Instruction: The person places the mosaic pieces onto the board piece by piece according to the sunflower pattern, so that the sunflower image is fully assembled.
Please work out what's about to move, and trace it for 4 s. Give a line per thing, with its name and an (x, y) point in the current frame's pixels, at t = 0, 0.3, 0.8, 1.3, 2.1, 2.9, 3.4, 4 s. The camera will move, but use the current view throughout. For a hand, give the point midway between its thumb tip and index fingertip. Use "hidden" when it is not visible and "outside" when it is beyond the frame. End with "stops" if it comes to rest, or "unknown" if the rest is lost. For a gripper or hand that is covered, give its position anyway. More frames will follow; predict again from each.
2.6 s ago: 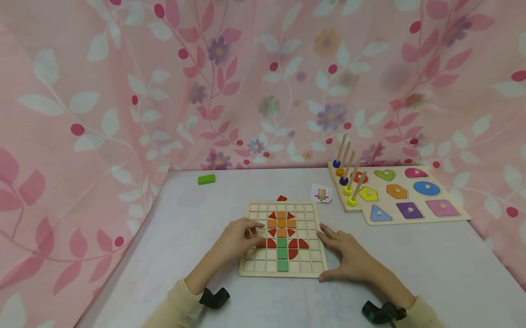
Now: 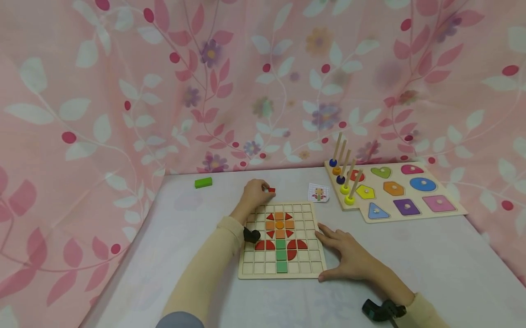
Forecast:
red quarter-circle mosaic piece: (272, 190) (270, 188) (257, 225) (266, 254) (271, 255) stops
left hand: (271, 191) (269, 190) (257, 228) (265, 259) (268, 259) (270, 257) (271, 258) (257, 242)

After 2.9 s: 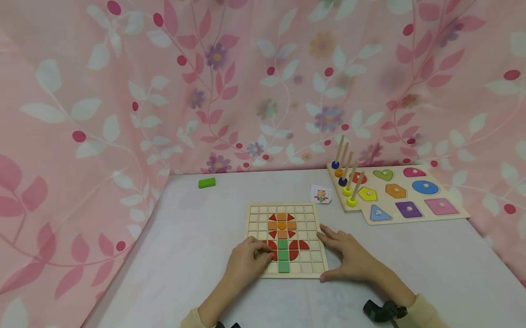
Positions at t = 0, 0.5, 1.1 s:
left hand: (272, 257) (273, 257) (260, 242)

